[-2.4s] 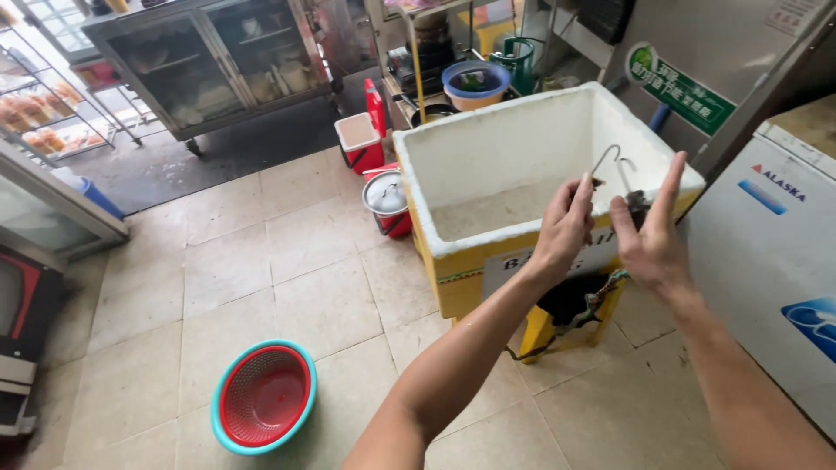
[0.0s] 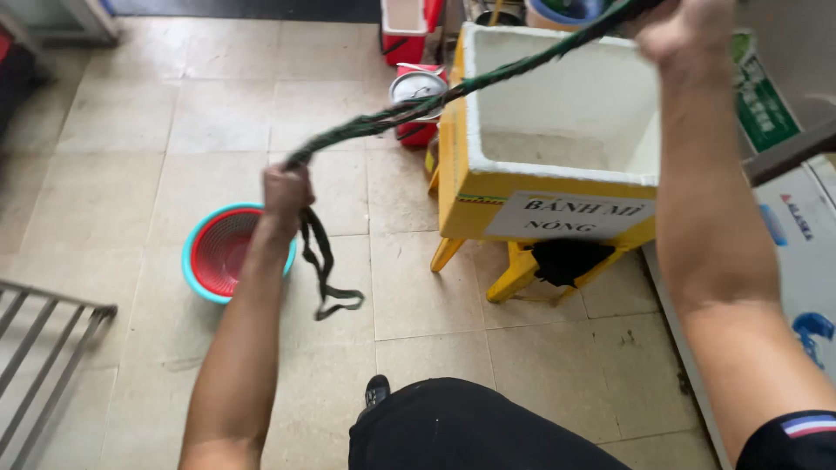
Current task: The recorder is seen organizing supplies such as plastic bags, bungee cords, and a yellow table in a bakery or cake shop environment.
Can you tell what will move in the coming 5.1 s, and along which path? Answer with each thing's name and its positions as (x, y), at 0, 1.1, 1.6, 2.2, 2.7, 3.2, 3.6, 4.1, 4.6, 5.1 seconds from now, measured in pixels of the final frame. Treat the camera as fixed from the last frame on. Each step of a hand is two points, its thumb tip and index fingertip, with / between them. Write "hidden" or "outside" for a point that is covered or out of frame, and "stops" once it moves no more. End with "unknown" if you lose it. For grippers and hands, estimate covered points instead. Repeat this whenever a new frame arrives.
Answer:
green braided bungee cord bundle with metal hooks: (425, 104) (529, 128) (559, 136) (492, 112) (467, 83) (436, 123) (446, 102) (555, 135) outside outside
left hand: (308, 158)/(309, 174) (573, 48)/(599, 15) unknown
right hand: outside/(651, 10) (466, 151)/(463, 142) (553, 105)/(548, 82) (480, 68)/(518, 21) (494, 67)/(486, 71) (428, 86)/(424, 71) (418, 126)/(421, 139) (570, 191)/(584, 183) outside outside

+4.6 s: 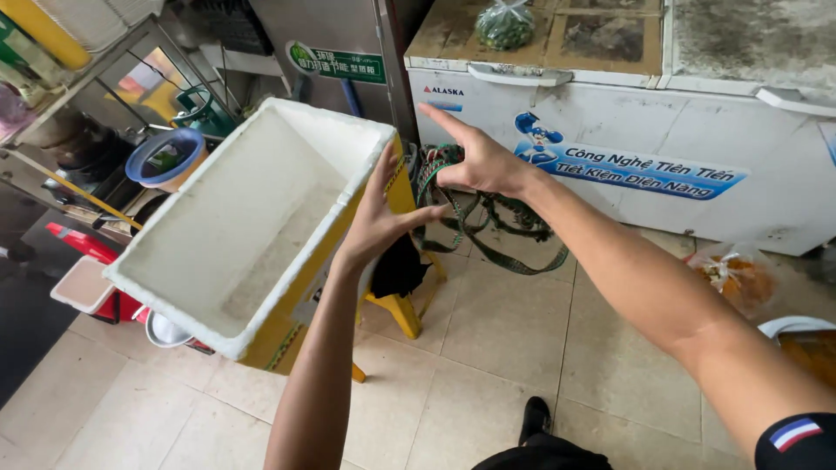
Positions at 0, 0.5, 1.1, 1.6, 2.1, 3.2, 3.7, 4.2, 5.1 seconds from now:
green braided bungee cord bundle with metal hooks: (481, 209) (539, 118) (523, 35) outside outside outside outside outside hidden
left hand: (436, 213)/(385, 144) (526, 100)/(520, 96) (546, 43)/(542, 48) (487, 8)/(482, 13) outside/(391, 1) outside outside outside outside/(303, 17)
right hand: (442, 181)/(419, 105) (530, 76)/outside outside outside outside outside outside outside outside

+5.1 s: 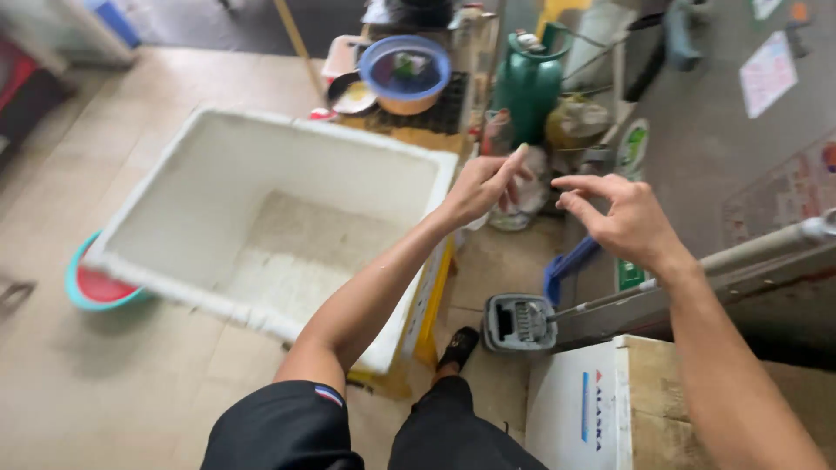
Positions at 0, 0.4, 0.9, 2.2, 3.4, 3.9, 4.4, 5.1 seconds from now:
yellow and white foam box: (281, 242) (281, 242) (313, 267) outside hidden hidden outside outside
yellow plastic table: (428, 313) (428, 313) (428, 313) (428, 313) (351, 264) (309, 246) (190, 223) (69, 142)
left hand: (523, 154)/(531, 182) (343, 323)/(331, 319) (234, 344)/(255, 328) outside unknown
right hand: (565, 199)/(556, 181) (410, 301)/(429, 278) (391, 319)/(410, 304) (284, 338)/(295, 330) (380, 284)/(389, 283) (301, 260)/(313, 250) (144, 267)/(162, 250) (20, 178)/(43, 158)

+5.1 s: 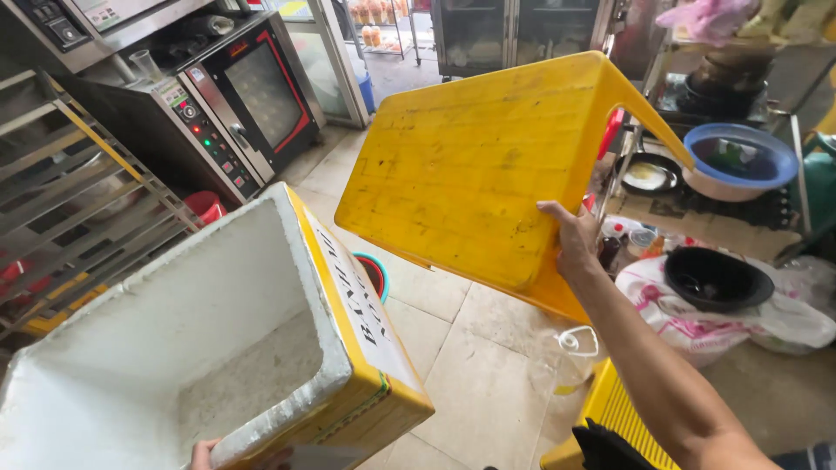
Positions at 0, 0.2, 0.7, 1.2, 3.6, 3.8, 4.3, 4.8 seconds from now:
yellow and white foam box: (222, 352) (223, 307) (254, 223) (253, 178) (312, 186) (311, 181) (332, 149) (352, 119)
yellow plastic table: (477, 176) (464, 127) (448, 24) outside (412, 113) (411, 114) (421, 67) outside
left hand: (244, 440)/(254, 429) (247, 369)/(260, 368) (274, 221)/(292, 229) (286, 165)/(298, 179) (326, 189)/(323, 199) (323, 183)/(320, 191) unknown
right hand: (544, 201)/(552, 187) (512, 151)/(519, 142) (450, 44)/(459, 40) (414, 17)/(424, 14) (450, 104)/(462, 109) (447, 103)/(456, 112) (446, 63)/(454, 67) outside

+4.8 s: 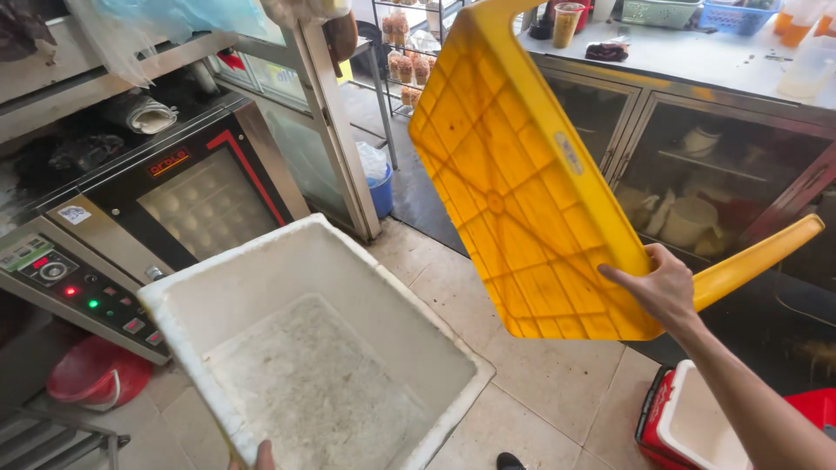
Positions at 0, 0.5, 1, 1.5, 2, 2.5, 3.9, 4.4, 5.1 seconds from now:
yellow and white foam box: (320, 359) (326, 409) stops
yellow plastic table: (522, 189) (518, 196) (521, 137) (496, 32) outside outside outside outside outside
left hand: (264, 432)/(239, 438) (324, 408)/(320, 401) (443, 214)/(440, 219) (445, 96)/(436, 96) outside outside outside outside outside
right hand: (603, 272)/(632, 259) (608, 271)/(621, 266) (636, 189)/(614, 191) (617, 51)/(583, 69) outside outside outside outside outside

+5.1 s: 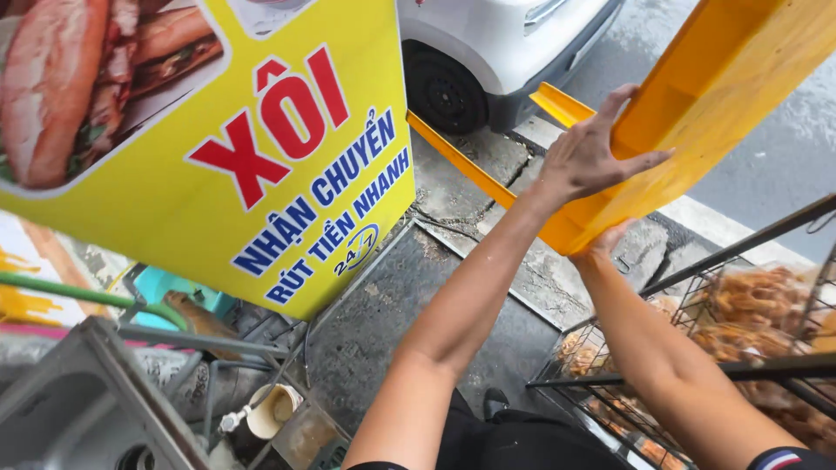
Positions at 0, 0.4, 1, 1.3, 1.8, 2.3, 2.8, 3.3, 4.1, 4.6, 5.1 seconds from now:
yellow plastic table: (692, 111) (661, 149) (548, 186) (523, 216) (513, 218) (537, 169) (537, 169) hidden hidden hidden hidden
left hand: (664, 159)/(639, 82) (610, 127)/(592, 99) (517, 202)/(510, 215) (493, 233)/(486, 243) (490, 240)/(481, 256) (535, 212)/(533, 224) (690, 355)/(708, 367) outside unknown
right hand: (647, 213)/(613, 169) (679, 238)/(665, 218) (604, 229)/(611, 234) (568, 248)/(574, 250) (564, 255)/(572, 254) (565, 246)/(563, 245) (670, 366)/(671, 349) outside unknown

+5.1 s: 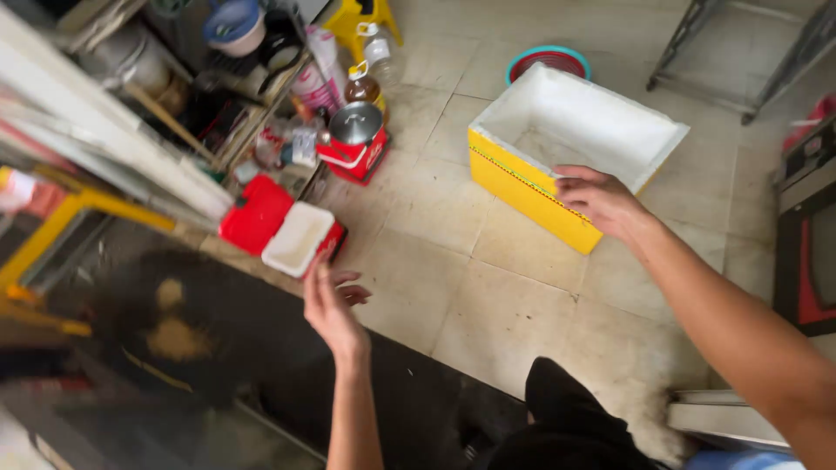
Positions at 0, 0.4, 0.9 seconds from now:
left hand: (321, 273)/(325, 255) (410, 70)/(405, 63) outside
right hand: (563, 196)/(556, 175) (538, 114)/(538, 101) (449, 4)/outside

